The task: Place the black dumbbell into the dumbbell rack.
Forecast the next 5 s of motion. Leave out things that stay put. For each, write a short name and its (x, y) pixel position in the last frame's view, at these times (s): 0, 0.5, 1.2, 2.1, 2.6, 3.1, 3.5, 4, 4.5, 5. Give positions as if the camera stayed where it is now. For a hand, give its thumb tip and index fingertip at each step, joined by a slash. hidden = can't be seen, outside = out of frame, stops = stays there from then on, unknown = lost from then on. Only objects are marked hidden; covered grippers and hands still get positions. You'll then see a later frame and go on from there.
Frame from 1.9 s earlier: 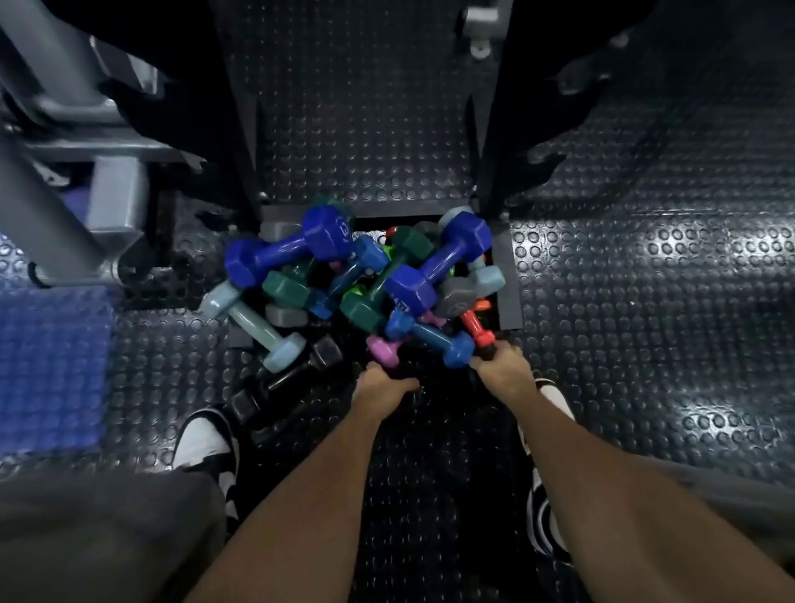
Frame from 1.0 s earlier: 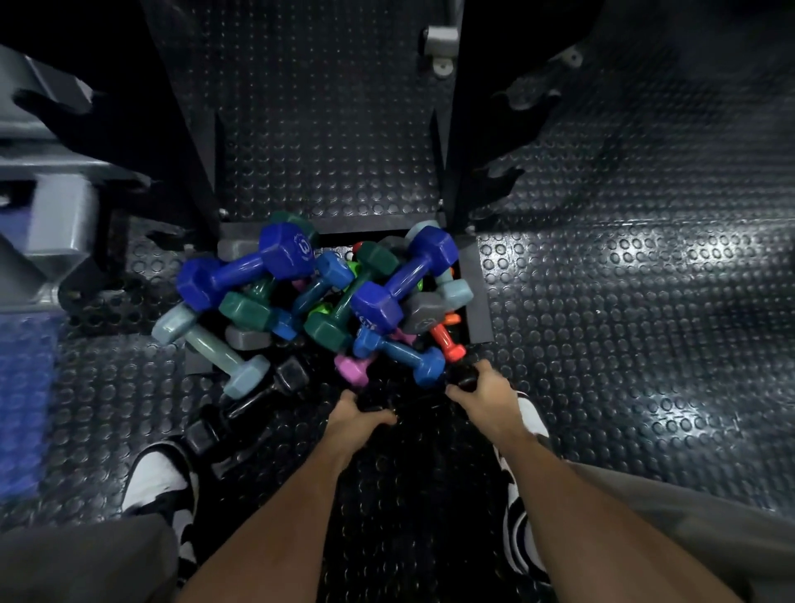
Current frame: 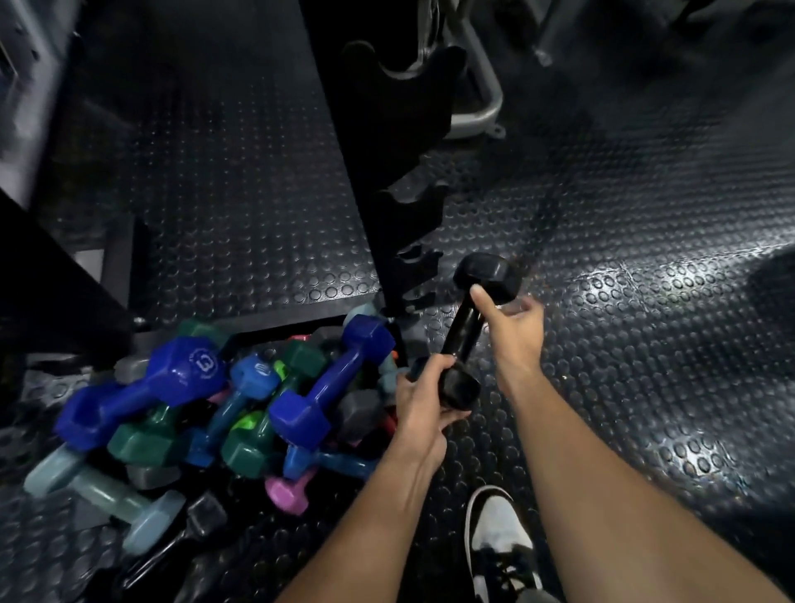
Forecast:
black dumbbell: (466, 328) (458, 287) (439, 262) (424, 292) (421, 302) (417, 308) stops
black dumbbell: (155, 557) (155, 557) (155, 557) (155, 557) (155, 557) (155, 557) (155, 557) (203, 526) (216, 521) (215, 528)
left hand: (455, 360)/(436, 365) (456, 312)/(444, 320) (438, 288)/(430, 295) (422, 292)/(412, 306) (441, 315)/(398, 302) (342, 445)/(303, 398) (172, 587)/(130, 537) outside outside/(90, 585) outside/(83, 596)
right hand: (467, 288)/(502, 296) (460, 290)/(452, 287) (443, 262)/(428, 250) (427, 283)/(413, 274) (441, 280)/(462, 269) (406, 391)/(427, 376) (295, 478)/(337, 447) (193, 525)/(227, 506) (176, 538)/(219, 475) (194, 553)/(215, 482)

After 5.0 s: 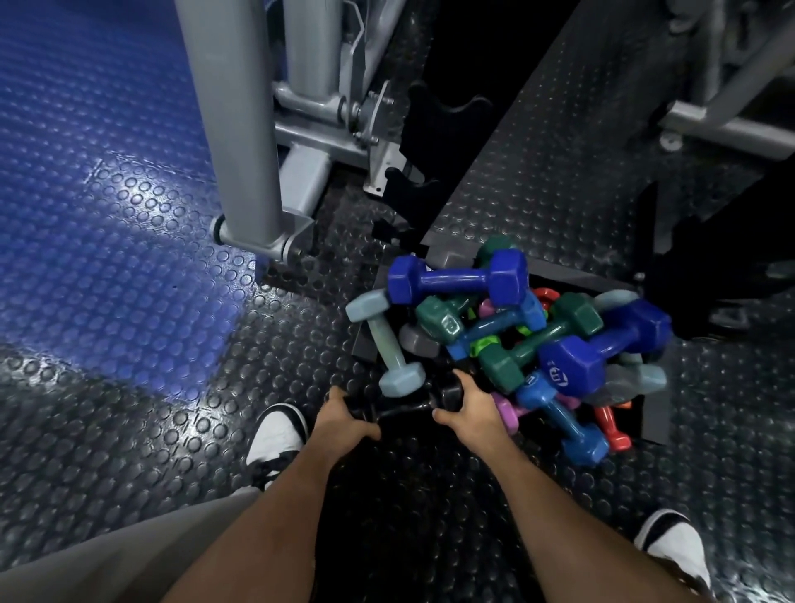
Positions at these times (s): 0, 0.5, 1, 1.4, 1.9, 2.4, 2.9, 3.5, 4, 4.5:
black dumbbell: (402, 405) (403, 386) (382, 307) (353, 286) (373, 312) (396, 317) (385, 318) (367, 261) (365, 206) (379, 188)
left hand: (384, 437)/(354, 402) (381, 445)/(356, 405) (374, 363)/(356, 354) (350, 307)/(357, 317) (374, 333)/(364, 337) (296, 249)/(304, 279) (393, 230)/(365, 243) (369, 188)/(352, 200) (376, 132)/(363, 157) (396, 114)/(380, 144)
right hand: (435, 417)/(453, 374) (431, 382)/(456, 343) (389, 262)/(428, 227) (350, 322)/(353, 308) (353, 280)/(349, 300) (382, 285)/(379, 297) (366, 285)/(365, 295) (364, 284)/(376, 291) (342, 249)/(381, 254) (351, 223)/(393, 239)

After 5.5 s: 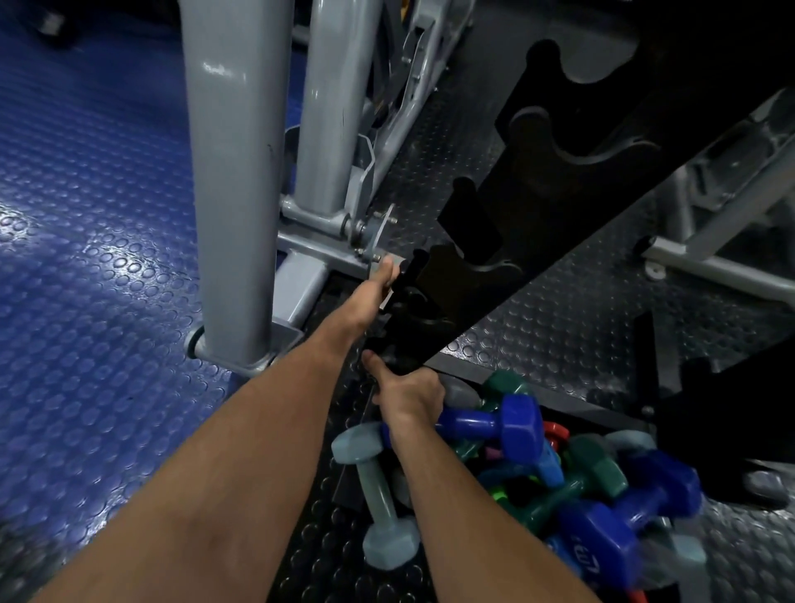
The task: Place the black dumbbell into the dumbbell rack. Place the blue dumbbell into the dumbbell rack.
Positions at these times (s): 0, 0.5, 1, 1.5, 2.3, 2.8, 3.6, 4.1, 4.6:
black dumbbell: (391, 329) (400, 344) (397, 364) stops
dark blue dumbbell: (470, 425) (470, 425) (470, 425) (468, 428) (465, 430) (433, 429) (368, 385) (372, 361) (395, 291)
left hand: (392, 265)/(416, 295) (362, 292)/(376, 321) (386, 451)/(382, 449) (418, 405)/(382, 417) (423, 409)/(397, 418) (391, 378)/(362, 394) (330, 291)/(329, 308) (335, 281)/(345, 289) (361, 216)/(395, 234)
right hand: (365, 351)/(384, 380) (373, 380)/(408, 361) (549, 568)/(540, 545) (521, 454)/(550, 409) (497, 454)/(532, 435) (483, 443)/(512, 433) (391, 448)/(391, 436) (397, 423)/(391, 411) (402, 348)/(393, 350)

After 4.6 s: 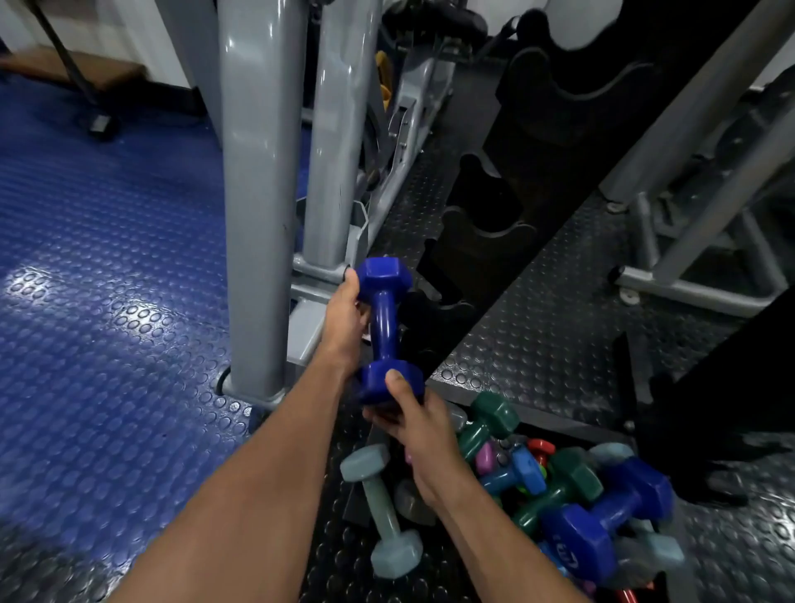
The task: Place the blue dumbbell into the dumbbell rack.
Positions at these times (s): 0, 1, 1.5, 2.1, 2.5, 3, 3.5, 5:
dark blue dumbbell: (385, 328) (409, 332) (416, 336) (408, 351) stops
dark blue dumbbell: (611, 513) (611, 513) (611, 513) (611, 513) (619, 508) (605, 508) (703, 539) (766, 422)
left hand: (355, 272)/(383, 283) (391, 265)/(408, 276) (379, 283)/(397, 294) (549, 453)/(476, 419) (628, 517)/(549, 507) (623, 551)/(552, 518) outside/(681, 588) outside/(791, 471)
right hand: (389, 372)/(385, 376) (415, 356)/(407, 364) (415, 352)/(413, 367) (600, 482)/(602, 473) (676, 497)/(690, 491) (640, 496)/(650, 493) (741, 505)/(763, 491) outside

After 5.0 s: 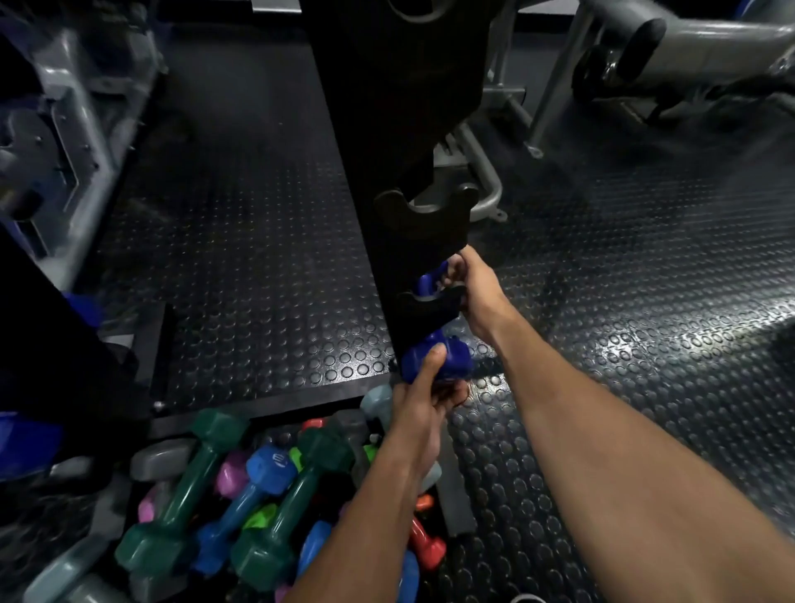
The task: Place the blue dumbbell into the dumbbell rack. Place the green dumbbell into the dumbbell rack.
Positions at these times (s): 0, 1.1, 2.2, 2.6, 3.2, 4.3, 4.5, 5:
dark blue dumbbell: (434, 323) (455, 352) stops
dark green dumbbell: (294, 507) (294, 507) (291, 503) (294, 502) (354, 505) (470, 251) (461, 254) (452, 248)
left hand: (455, 349)/(455, 359) (304, 473)/(301, 478) (298, 565)/(257, 533) (294, 556)/(257, 530) (329, 580)/(319, 523) (485, 289)/(469, 303) (475, 283)/(456, 295) (449, 275)/(455, 292)
right hand: (455, 253)/(440, 278) (510, 382)/(498, 393) (304, 472)/(325, 429) (314, 466)/(325, 437) (387, 464)/(404, 456) (485, 161)/(473, 174) (476, 166)/(465, 180) (484, 145)/(454, 171)

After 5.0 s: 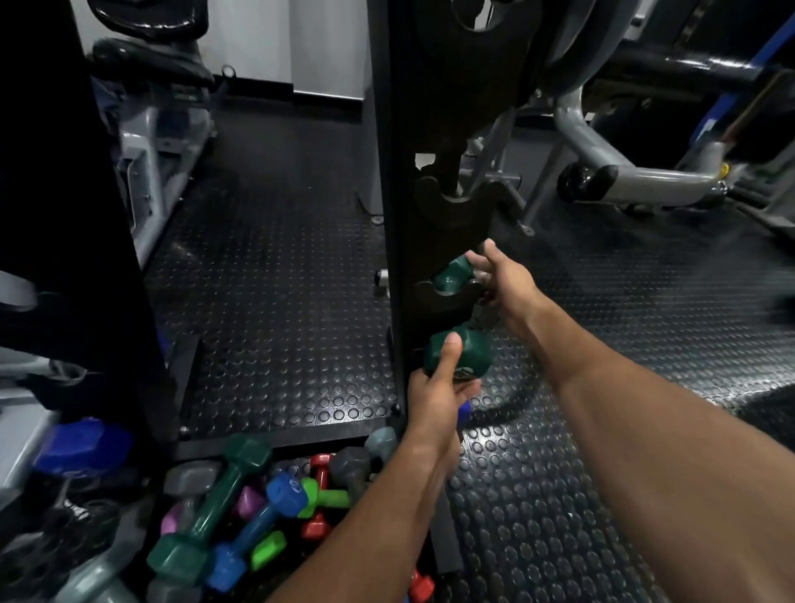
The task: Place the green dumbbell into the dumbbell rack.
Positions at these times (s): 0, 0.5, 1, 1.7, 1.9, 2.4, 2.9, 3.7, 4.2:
dark green dumbbell: (458, 318) (450, 340) (447, 355) stops
dark green dumbbell: (214, 507) (214, 507) (214, 507) (214, 507) (206, 508) (212, 503) (156, 519) outside outside
left hand: (457, 340)/(459, 352) (430, 354)/(444, 369) (418, 370)/(425, 384) (230, 536)/(210, 532) (196, 547)/(150, 543) (212, 561)/(172, 550) (66, 539)/(67, 541) outside outside
right hand: (485, 246)/(462, 259) (467, 249)/(438, 279) (506, 268)/(475, 286) (410, 504)/(411, 525) (340, 487)/(341, 497) (224, 477)/(240, 446) (187, 499)/(223, 484) outside/(40, 470) outside

